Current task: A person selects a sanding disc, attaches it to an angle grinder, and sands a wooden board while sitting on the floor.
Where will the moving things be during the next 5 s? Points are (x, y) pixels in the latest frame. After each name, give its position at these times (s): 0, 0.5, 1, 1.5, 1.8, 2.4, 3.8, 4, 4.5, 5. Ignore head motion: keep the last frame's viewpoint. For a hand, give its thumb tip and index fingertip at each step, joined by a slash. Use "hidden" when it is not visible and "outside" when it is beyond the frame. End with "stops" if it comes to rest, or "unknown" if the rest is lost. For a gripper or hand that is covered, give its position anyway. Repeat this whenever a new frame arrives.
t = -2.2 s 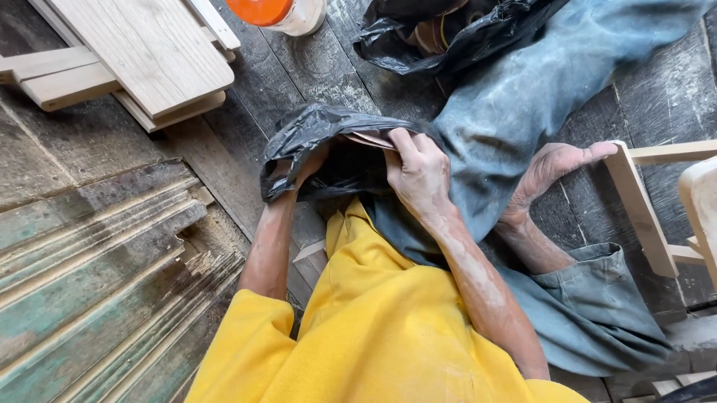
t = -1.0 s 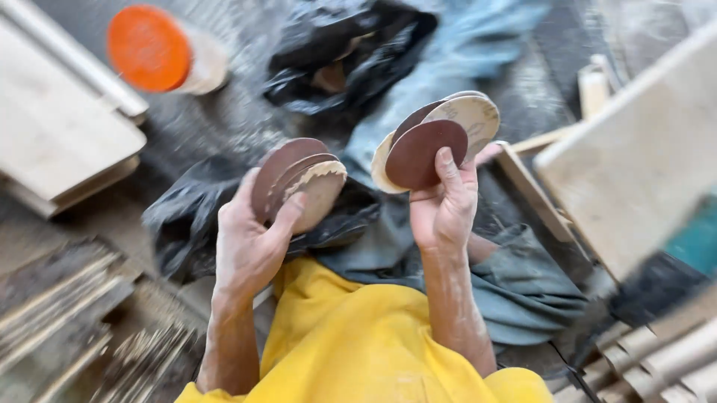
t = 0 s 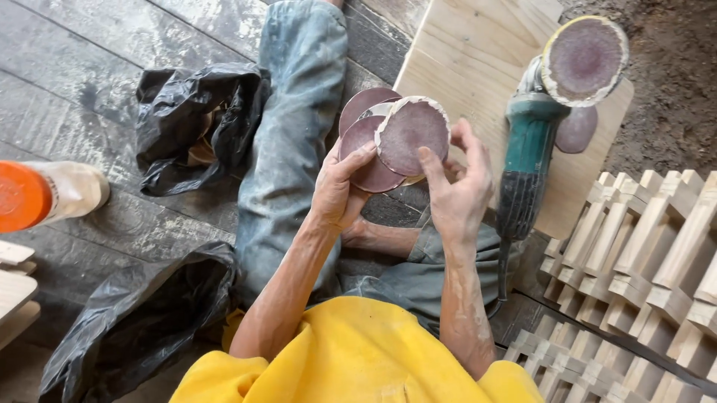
stack of sanding discs: (375, 137) (379, 140) (339, 84) (305, 101) (39, 134) (250, 88) (221, 83) (179, 87) (193, 91) (218, 81)
frayed sanding disc: (413, 137) (413, 140) (436, 176) (413, 178) (229, 183) (169, 141) hidden hidden hidden hidden
maroon sanding disc with white back: (367, 157) (371, 157) (333, 105) (303, 121) (73, 148) (249, 106) (374, 155) (303, 145) (240, 140) (188, 137)
sanding disc marked EF: hidden hidden (356, 60) (310, 74) (61, 77) (247, 61) (214, 86) (172, 89) (182, 94) (218, 94)
left hand: (371, 147)/(368, 128) (379, 148)/(371, 127) (322, 99)/(311, 81) (283, 121)/(280, 101) (45, 172)/(30, 154) (184, 96)/(209, 75) (191, 109)/(197, 93) (139, 128)/(151, 95) (143, 117)/(159, 96) (187, 103)/(197, 86)
right hand: (420, 152)/(453, 125) (394, 152)/(443, 114) (430, 193)/(435, 200) (431, 199)/(436, 198) (262, 175)/(263, 155) (313, 120)/(329, 97) (391, 181)/(386, 184) (325, 171)/(326, 160) (260, 89)/(262, 65) (258, 91)/(266, 77)

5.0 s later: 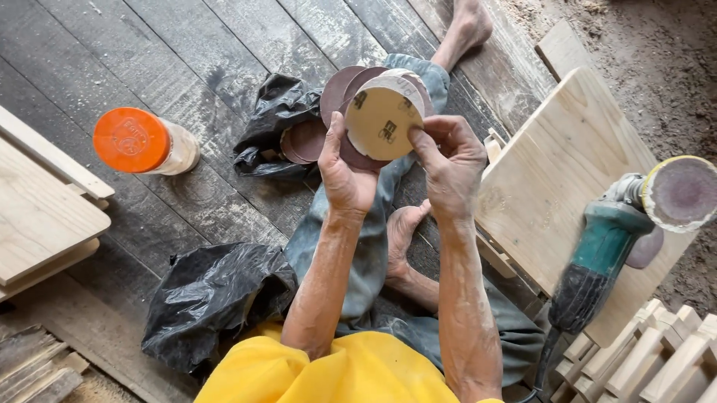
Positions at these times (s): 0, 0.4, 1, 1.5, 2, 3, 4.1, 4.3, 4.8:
stack of sanding discs: (370, 110) (377, 117) (279, 102) (315, 105) (358, 100) (351, 106) (439, 139) (444, 137) (417, 137)
sanding disc marked EF: (383, 123) (458, 143) (380, 159) (332, 150) (291, 142) stops
maroon P240 sanding disc: hidden (369, 134) (279, 120) (316, 125) (367, 150) (530, 251) (545, 210) stops
reddish VPR P100 sanding disc: hidden (402, 105) (302, 79) (336, 88) (369, 103) (365, 114) (452, 165) (454, 173) (534, 183)
frayed sanding disc: hidden hidden hidden hidden hidden hidden (480, 138) (472, 140) (441, 141)
left hand: (338, 117)/(351, 108) (345, 117)/(353, 110) (227, 122)/(244, 105) (266, 116)/(283, 103) (316, 121)/(334, 105) (328, 128)/(333, 112) (406, 148)/(423, 144) (409, 149)/(420, 146) (402, 151)/(402, 141)
right hand: (408, 131)/(420, 123) (489, 162)/(498, 161) (406, 166)/(404, 168) (363, 139)/(379, 124) (376, 172)/(388, 164) (520, 254)/(538, 262) (466, 181)/(486, 173) (471, 195)/(483, 191) (543, 210)/(551, 214)

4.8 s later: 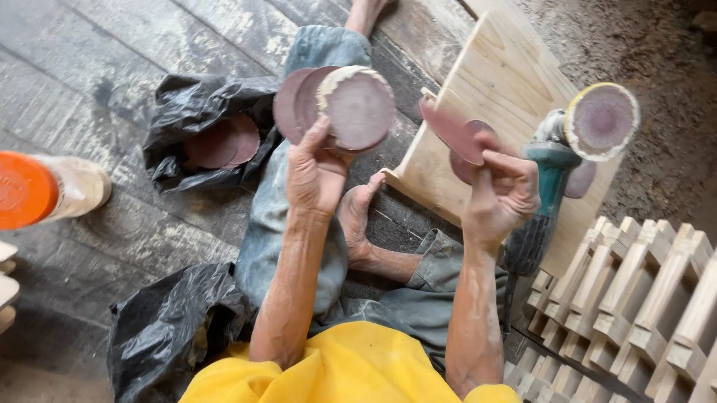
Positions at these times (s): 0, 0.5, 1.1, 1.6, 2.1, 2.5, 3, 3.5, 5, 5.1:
stack of sanding discs: (334, 109) (331, 109) (350, 119) (349, 123) (328, 104) (225, 98) (228, 99) (288, 99) (281, 93) (290, 98)
reddish VPR P100 sanding disc: (451, 131) (481, 108) (493, 74) stops
frayed sanding disc: (356, 107) (353, 109) (391, 124) (396, 137) (363, 188) (337, 171) (196, 134) stops
maroon P240 sanding disc: hidden hidden hidden (378, 105) (347, 101) (240, 91) (247, 96) (318, 99) (325, 171) (340, 160)
left hand: (323, 127)/(320, 117) (319, 124)/(314, 112) (350, 130)/(352, 130) (350, 133)/(353, 142) (311, 122)/(322, 132) (214, 130)/(198, 111) (210, 113)/(203, 104) (275, 111)/(276, 100) (275, 113)/(290, 105) (282, 115)/(293, 107)
right hand: (470, 155)/(478, 158) (474, 140)/(499, 135) (388, 146)/(425, 109) (396, 150)/(426, 129) (382, 199)/(379, 210) (349, 183)/(357, 170) (303, 97)/(293, 82) (338, 113)/(359, 91) (352, 177)/(355, 178) (357, 181)/(368, 174)

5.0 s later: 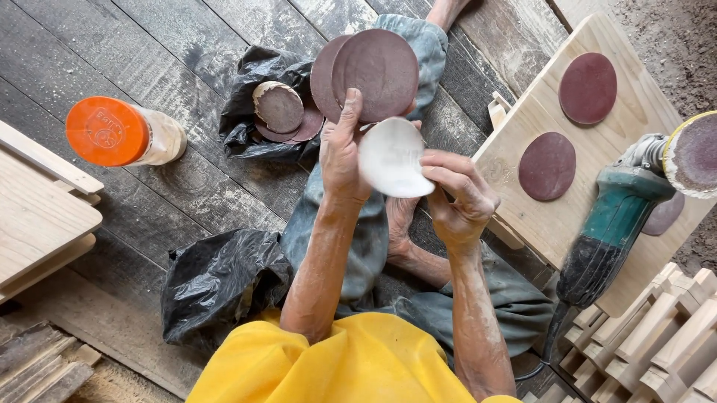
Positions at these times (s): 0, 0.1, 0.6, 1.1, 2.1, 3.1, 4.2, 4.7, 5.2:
stack of sanding discs: (365, 76) (370, 83) (424, 103) hidden hidden hidden hidden hidden hidden
maroon P240 sanding disc: (395, 158) (411, 151) (523, 155) stops
dusty maroon sanding disc: (376, 75) (380, 82) (436, 108) (456, 155) (338, 114) (277, 130) stops
maroon P100 sanding disc: (327, 78) (334, 83) (393, 87) (416, 98) (282, 74) (417, 130) (493, 192) (540, 224) (540, 229)
left hand: (355, 94)/(371, 89) (360, 98)/(371, 92) (405, 112)/(417, 94) (390, 106)/(412, 112) (264, 99)/(269, 81) (373, 124)/(382, 95) (364, 109)/(369, 99) (527, 235)/(530, 190) (516, 222)/(531, 199)
right hand: (416, 171)/(420, 171) (419, 176)/(432, 170) (556, 185)/(605, 170) (483, 169)/(490, 165) (351, 134)/(358, 124) (427, 141)/(420, 144) (505, 211)/(511, 212) (549, 254)/(548, 254) (567, 258)/(568, 250)

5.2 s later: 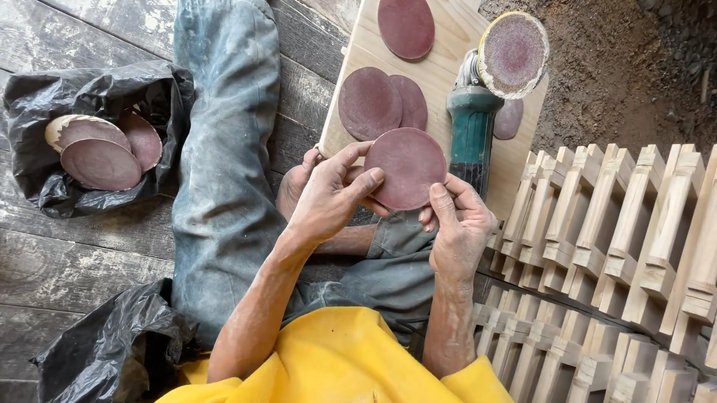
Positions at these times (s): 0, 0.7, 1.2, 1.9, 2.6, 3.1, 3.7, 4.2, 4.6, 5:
maroon P240 sanding disc: (408, 107) (408, 107) (408, 107) (408, 107) (408, 107) (408, 107) (408, 107) (408, 107) (408, 107) (393, 99)
maroon P240 sanding disc: (370, 103) (370, 103) (370, 103) (370, 103) (370, 103) (370, 103) (370, 103) (365, 99) (310, 64) (312, 85)
maroon P100 sanding disc: (404, 169) (404, 181) (404, 180) (498, 216) (500, 222) (453, 213) (99, 144) (118, 140) stops
left hand: (379, 171)/(387, 144) (360, 145)/(385, 127) (385, 175)/(386, 151) (475, 223)/(474, 234) (481, 238)/(494, 202) (422, 236)/(435, 223) (138, 150)/(114, 126) (378, 136)/(378, 76) (257, 46)/(322, 31) (273, 81)/(311, 32)
right hand: (436, 186)/(436, 178) (437, 199)/(433, 189) (436, 201)/(436, 195) (537, 219)/(545, 212) (522, 225)/(546, 211) (504, 231)/(507, 219) (413, 173)/(424, 152) (384, 130)/(426, 111) (390, 131)/(424, 105) (363, 118)/(414, 84)

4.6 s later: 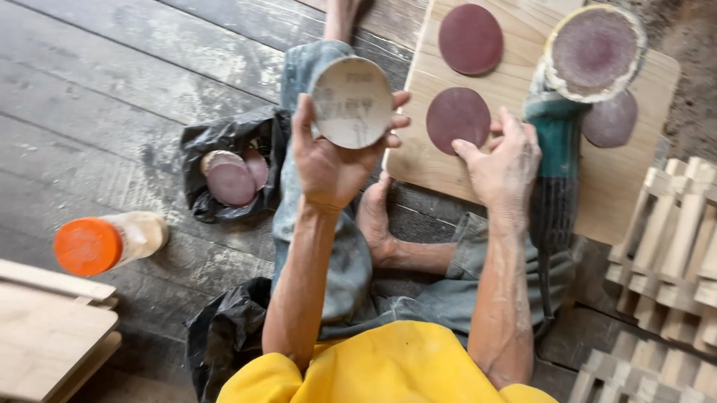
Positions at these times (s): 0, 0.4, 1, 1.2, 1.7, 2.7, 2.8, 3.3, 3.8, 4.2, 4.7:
maroon P240 sanding disc: (458, 120) (449, 116) (483, 112) (522, 145) (511, 157) (492, 151) stops
maroon P240 sanding disc: (352, 103) (356, 121) (411, 140) (436, 146) (448, 129) (385, 156) (392, 156) (393, 168) (411, 180) (412, 183) (383, 181)
left hand: (304, 99)/(365, 69) (319, 126)/(356, 72) (427, 172)/(409, 101) (453, 181)/(453, 114) (473, 147)/(476, 130) (356, 160)/(375, 105) (355, 159)/(376, 104) (373, 179)/(387, 120) (433, 233)/(415, 134) (427, 240)/(416, 139) (368, 199)/(384, 133)
right hand: (458, 146)/(497, 112) (423, 138)/(482, 92) (462, 138)/(484, 102) (577, 150)/(540, 118) (563, 158)/(527, 136) (424, 197)/(449, 163) (391, 214)/(417, 179) (389, 218)/(397, 188) (423, 194)/(413, 179) (427, 189)/(422, 183) (453, 183)/(445, 180)

